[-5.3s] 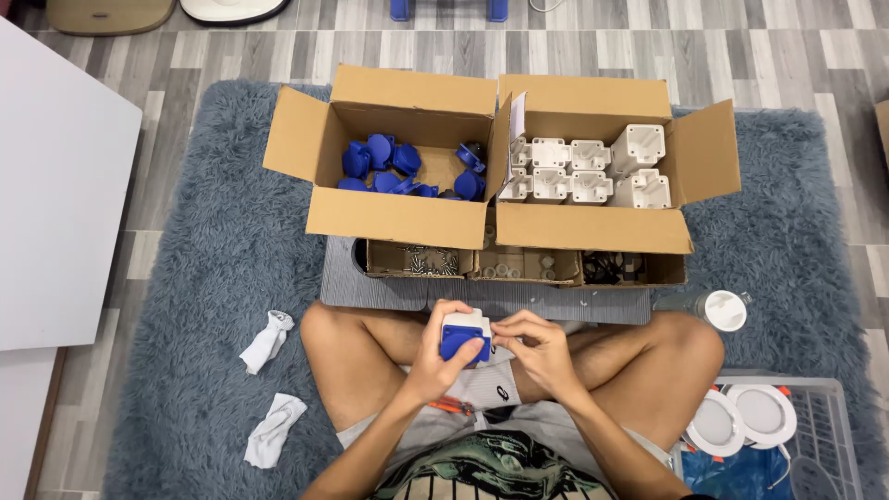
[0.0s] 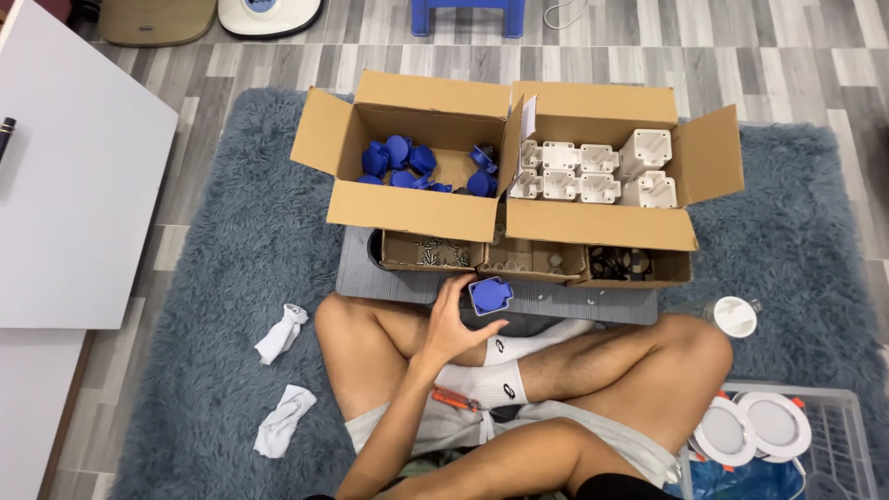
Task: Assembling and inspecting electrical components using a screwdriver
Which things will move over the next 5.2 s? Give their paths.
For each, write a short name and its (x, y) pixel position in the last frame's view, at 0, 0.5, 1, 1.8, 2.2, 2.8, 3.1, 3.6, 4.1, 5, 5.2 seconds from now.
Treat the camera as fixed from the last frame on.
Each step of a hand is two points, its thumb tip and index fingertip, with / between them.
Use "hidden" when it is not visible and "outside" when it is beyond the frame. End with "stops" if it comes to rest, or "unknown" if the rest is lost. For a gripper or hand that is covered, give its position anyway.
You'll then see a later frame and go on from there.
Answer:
blue and white socket box: (489, 296) (510, 292) stops
orange-handled screwdriver: (453, 399) (453, 399) (470, 390) (540, 407) (617, 393) (558, 250) (523, 236) (526, 235) (580, 223) (596, 217) (595, 217)
left hand: (504, 326)/(474, 277) (496, 319)/(473, 276) (493, 327)/(470, 296) (519, 349)/(512, 327) (507, 351)/(504, 331) (507, 355)/(505, 337) (514, 365)/(513, 347) (508, 364)/(511, 346) (471, 261)/(458, 231) (468, 241)/(472, 231) (468, 241)/(470, 231)

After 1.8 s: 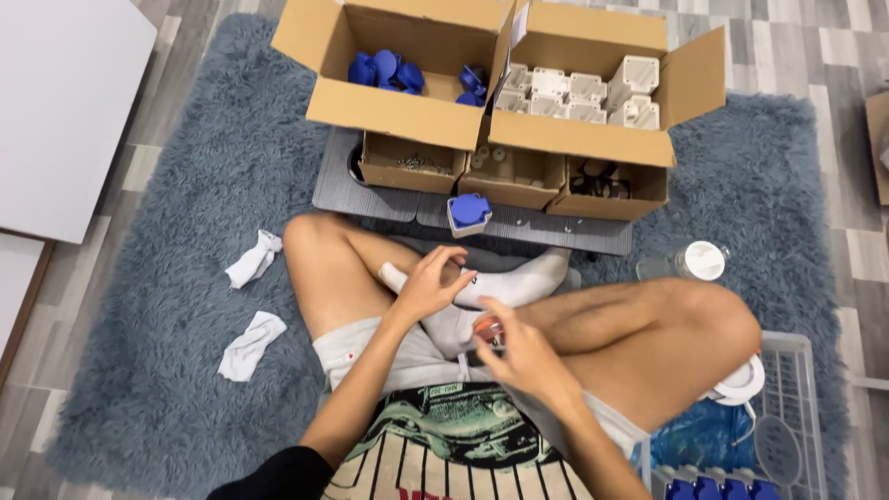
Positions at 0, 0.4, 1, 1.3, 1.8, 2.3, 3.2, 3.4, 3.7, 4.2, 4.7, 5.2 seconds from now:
orange-handled screwdriver: (488, 329) (549, 286) (502, 146) (474, 143) (479, 149) (525, 123) (540, 117) (539, 118) (535, 122) (535, 128) (548, 133) (543, 131)
small metal screw: hidden hidden hidden hidden hidden (416, 142) (420, 136) (419, 138) (417, 141) (417, 149) (431, 172) (468, 177)
left hand: (472, 277)/(467, 256) (464, 288)/(463, 270) (466, 295)/(465, 278) (470, 301)/(471, 285) (458, 284)/(462, 267) (423, 168)/(411, 137) (421, 148)/(425, 138) (421, 148)/(423, 138) (423, 150)/(426, 142) (423, 156)/(425, 151) (445, 182)/(440, 174) (470, 235)/(458, 200)
right hand: (478, 344)/(482, 300) (544, 295)/(557, 274) (492, 154)/(526, 124) (465, 149)/(479, 119) (475, 157)/(485, 120) (529, 124)/(567, 80) (548, 113)/(594, 74) (549, 115)/(595, 75) (545, 118)/(591, 77) (543, 126)/(591, 80) (541, 133)/(603, 62) (536, 132)/(574, 69)

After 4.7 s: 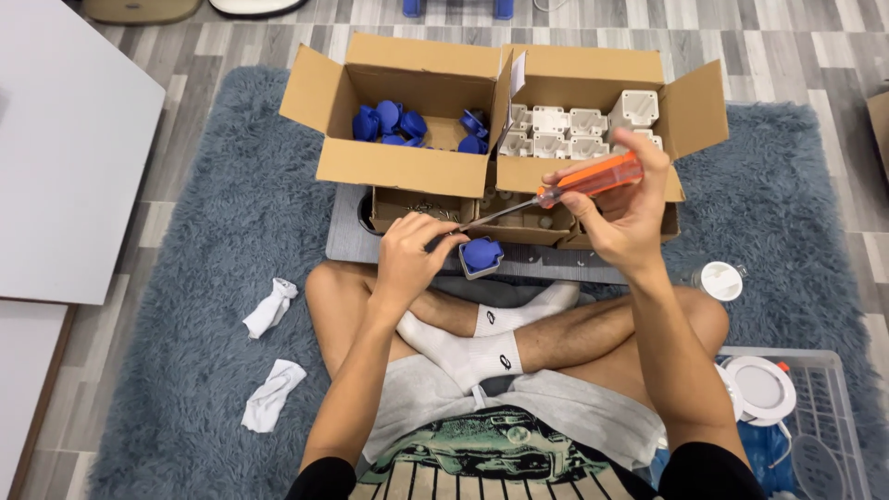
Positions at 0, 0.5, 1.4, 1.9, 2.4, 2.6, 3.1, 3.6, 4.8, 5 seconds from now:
orange-handled screwdriver: (567, 189) (559, 186) (513, 188) (509, 189) (507, 191) (509, 187) (505, 186) (516, 194) stops
small metal screw: (453, 232) (491, 239) hidden hidden hidden hidden hidden hidden hidden hidden
left hand: (464, 235)/(460, 228) (492, 282)/(477, 248) (448, 469)/(483, 462) outside outside outside (510, 413)/(510, 390) (512, 280)/(483, 242) (499, 274)/(485, 252) (499, 275)/(486, 253)
right hand: (561, 192)/(619, 127) (554, 188)/(592, 136) (518, 201)/(509, 142) (515, 203)/(505, 144) (512, 206)/(503, 145) (512, 204)/(503, 145) (508, 199)/(500, 137) (486, 201)/(496, 139) (502, 209)/(494, 150) (483, 192)/(502, 143)

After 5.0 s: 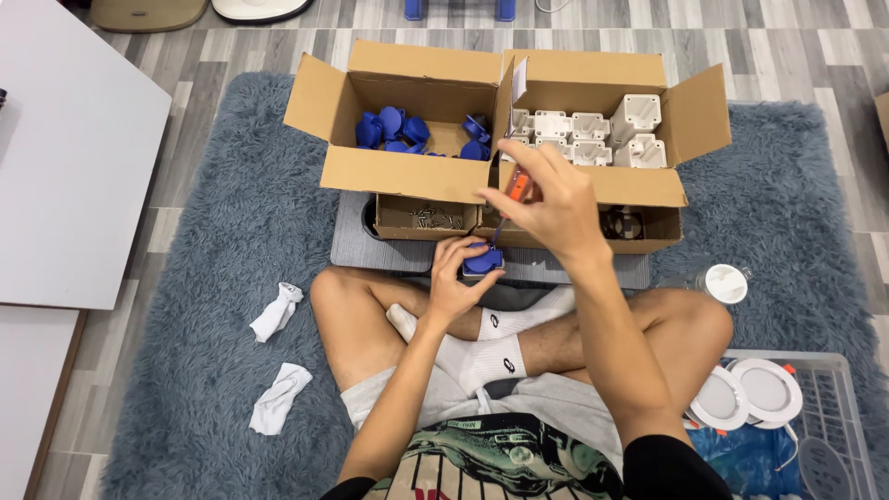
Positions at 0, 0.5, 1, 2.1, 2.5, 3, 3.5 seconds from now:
orange-handled screwdriver: (515, 192) (513, 199) (510, 205) (508, 209) stops
right hand: (482, 189)/(499, 140) (513, 210)/(491, 148) (479, 202)/(489, 153) (514, 221)/(491, 163) (477, 205)/(491, 163) (500, 225)/(488, 176) (481, 211)/(497, 170)

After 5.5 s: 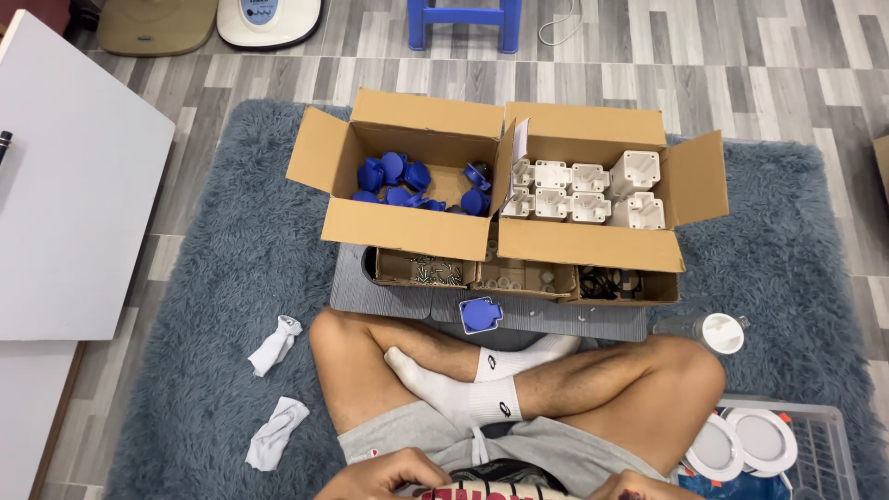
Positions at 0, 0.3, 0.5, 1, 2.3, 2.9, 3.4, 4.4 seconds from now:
orange-handled screwdriver: hidden outside (595, 443) (585, 382) (509, 291) (534, 291) (562, 321) (558, 300)
small metal screw: hidden hidden hidden hidden hidden (439, 270) (446, 309) (473, 311)
left hand: outside (394, 498)/outside (451, 468)/(472, 465) outside outside (421, 295)/(416, 269) (445, 317)/(450, 303) (462, 333)/(458, 302)

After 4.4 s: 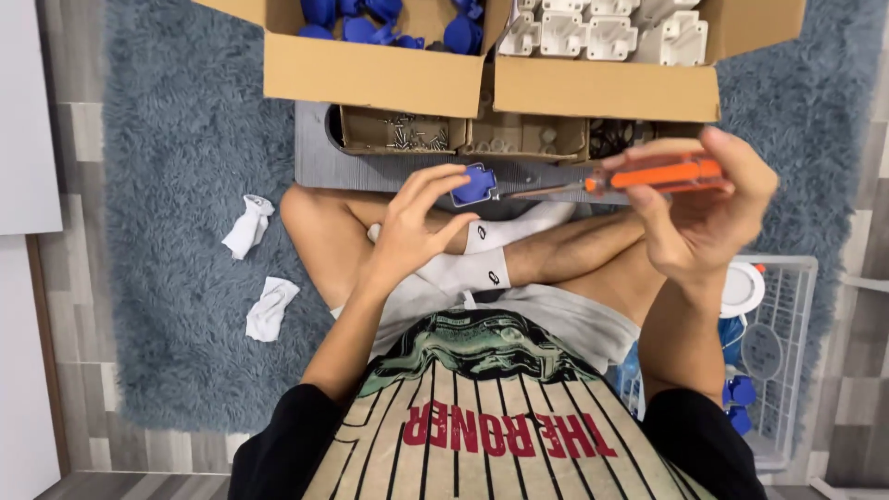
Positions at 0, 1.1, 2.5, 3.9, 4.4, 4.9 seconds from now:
orange-handled screwdriver: (622, 179) (526, 190) (512, 194) (513, 194) (510, 191) (513, 209)
left hand: (474, 218)/(468, 179) (486, 197)/(473, 171) stops
right hand: (629, 186)/(709, 140) (495, 189)/(509, 139) (513, 206)/(486, 161) (515, 212)/(485, 144) (492, 198)/(486, 152) (526, 213)/(478, 159)

